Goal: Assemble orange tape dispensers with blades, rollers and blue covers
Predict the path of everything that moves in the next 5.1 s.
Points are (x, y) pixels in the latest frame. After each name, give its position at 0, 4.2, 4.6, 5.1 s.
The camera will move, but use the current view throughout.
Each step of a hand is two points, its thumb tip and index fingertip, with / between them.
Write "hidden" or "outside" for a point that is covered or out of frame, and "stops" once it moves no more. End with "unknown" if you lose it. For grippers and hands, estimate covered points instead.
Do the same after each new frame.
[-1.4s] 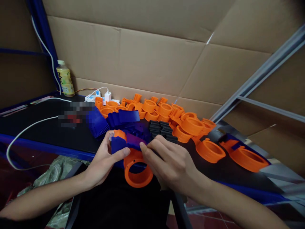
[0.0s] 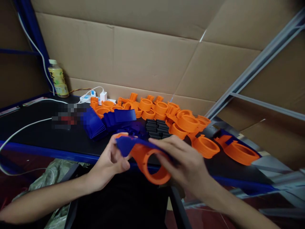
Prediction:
orange tape dispenser body: (149, 162) (215, 127) stops
orange tape dispenser body: (203, 122) (213, 106) (156, 137) (130, 167)
left hand: (129, 160)/(128, 134) (132, 148)/(142, 162) (127, 158)/(133, 130) (128, 145)/(131, 137)
right hand: (159, 153)/(152, 141) (218, 99)/(217, 101) (172, 130)/(179, 134) (138, 152)/(134, 135)

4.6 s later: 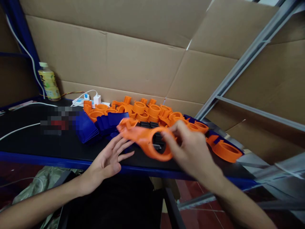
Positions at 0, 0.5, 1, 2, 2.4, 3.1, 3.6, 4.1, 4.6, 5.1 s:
orange tape dispenser body: (148, 139) (122, 170) (117, 178) (114, 182) (116, 182) (117, 183) (113, 183) (120, 180) (120, 180) (117, 180)
serrated metal blade: hidden hidden hidden (159, 147) (165, 146) (126, 144) (125, 140) (124, 140) (122, 139) (121, 138)
black roller: hidden hidden hidden hidden hidden hidden hidden (139, 145) (122, 144) (121, 143)
left hand: (119, 161)/(126, 133) (121, 148)/(124, 140) (118, 146)/(120, 142) (121, 147)/(118, 144) (123, 149)/(119, 145) (127, 154)/(123, 148) (122, 146)/(121, 145) (125, 149)/(128, 146) (125, 148)/(126, 148) (121, 146)/(125, 143)
right hand: (163, 132)/(169, 136) (130, 154)/(126, 138) (139, 145)/(134, 139) (164, 147)/(160, 147) (171, 147)/(168, 147) (130, 146)/(127, 143) (166, 138)/(162, 135) (147, 149)/(143, 144) (132, 149)/(126, 144) (135, 134)/(132, 127)

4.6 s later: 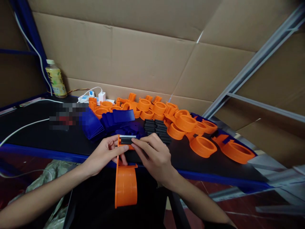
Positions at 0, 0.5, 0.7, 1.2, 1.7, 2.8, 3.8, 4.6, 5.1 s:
orange tape dispenser body: (125, 176) (122, 176) (122, 176) (121, 177) (125, 173) (118, 176) (115, 178) (126, 176) (131, 162)
serrated metal blade: (127, 136) (126, 135) (126, 135) (126, 135) (123, 133) (123, 133) (120, 137) (118, 136) (115, 137)
black roller: (127, 141) (126, 140) (126, 140) (126, 140) (124, 137) (122, 138) (119, 142) (122, 141) hidden
small blue side cap: hidden hidden hidden hidden (143, 132) (132, 139) (127, 145) hidden hidden
left hand: (130, 146)/(131, 145) (126, 143)/(130, 140) (126, 143)/(130, 141) (126, 143)/(128, 143) (124, 140)/(127, 138) (123, 139)/(126, 140) (126, 145)/(126, 143) (119, 155)/(124, 134) (94, 130)/(118, 121)
right hand: (137, 146)/(131, 142) (140, 131)/(137, 124) (139, 132)/(132, 128) (139, 128)/(137, 128) (142, 132)/(137, 128) (134, 146)/(132, 134) (133, 153)/(127, 141) (128, 196)/(131, 175) (133, 147)/(129, 157)

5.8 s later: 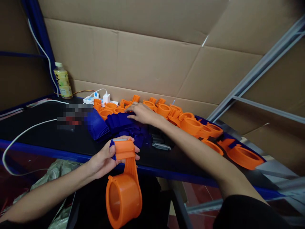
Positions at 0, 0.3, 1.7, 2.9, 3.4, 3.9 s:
orange tape dispenser body: (125, 186) (125, 185) (136, 169) (149, 172) (245, 118) (231, 121)
small blue side cap: (113, 149) (115, 148) (117, 151) (124, 158) hidden hidden
blue plastic cover: (125, 118) (126, 118) (136, 150) (148, 155) (237, 105) (224, 111)
left hand: (114, 145)/(132, 140) (117, 136)/(132, 139) (126, 151)/(120, 132) (131, 161)/(129, 136) (136, 158)/(146, 152) (137, 158)/(146, 164)
right hand: (128, 116)/(125, 111) (128, 115)/(126, 113) (144, 163)/(142, 161) (161, 167)/(153, 155) (241, 114)/(248, 111) (231, 118)/(235, 116)

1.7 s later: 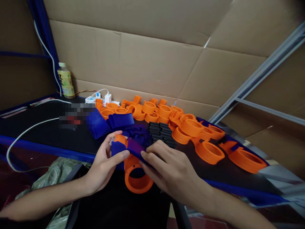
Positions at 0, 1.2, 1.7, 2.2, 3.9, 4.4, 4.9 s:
orange tape dispenser body: (135, 169) (149, 172) (245, 119) (232, 123) (238, 159) stops
small blue side cap: (118, 150) (125, 157) hidden hidden hidden hidden hidden
blue plastic cover: (136, 149) (152, 154) (240, 106) (226, 113) hidden hidden hidden
orange tape dispenser body: (206, 134) (206, 134) (206, 134) (206, 134) hidden (207, 115) (179, 160)
left hand: (126, 150)/(121, 132) (131, 161)/(129, 136) (136, 157)/(146, 152) (137, 158)/(146, 164) (141, 162)/(146, 168) (141, 163)/(146, 169) (134, 162)/(143, 138)
right hand: (144, 163)/(142, 160) (161, 167)/(153, 154) (243, 116)/(251, 113) (232, 120)/(237, 118) unknown

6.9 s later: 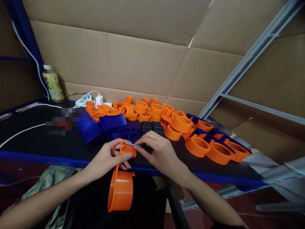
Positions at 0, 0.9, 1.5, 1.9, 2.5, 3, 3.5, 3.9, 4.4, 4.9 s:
orange tape dispenser body: (121, 181) (120, 179) (125, 177) (125, 177) (125, 177) (113, 180) (113, 179) (114, 178) (113, 175) (113, 178)
serrated metal blade: (131, 144) (128, 141) (125, 139) (126, 138) (122, 138) (118, 138) (118, 138) (118, 137) (116, 133) (115, 135)
black roller: hidden hidden (137, 144) (125, 143) (123, 143) (119, 143) (120, 143) (120, 142) (118, 138) (117, 140)
small blue side cap: hidden hidden hidden hidden hidden hidden hidden (129, 127) (131, 138) (129, 141)
left hand: (133, 153)/(133, 145) (129, 145)/(131, 144) (128, 146)/(129, 140) (128, 147)/(130, 142) (123, 145)/(126, 143) (118, 142)/(122, 142) (118, 141)/(122, 143) (117, 138)/(123, 141) (115, 135)/(122, 137) (113, 136)/(121, 136)
right hand: (136, 146)/(137, 146) (161, 127)/(157, 126) (143, 146)/(136, 141) (135, 148)/(127, 142) (137, 157)/(126, 150) (134, 132)/(127, 127) (127, 129)/(125, 127) (128, 126)/(126, 125) (133, 141)/(131, 140) (129, 142)/(127, 136)

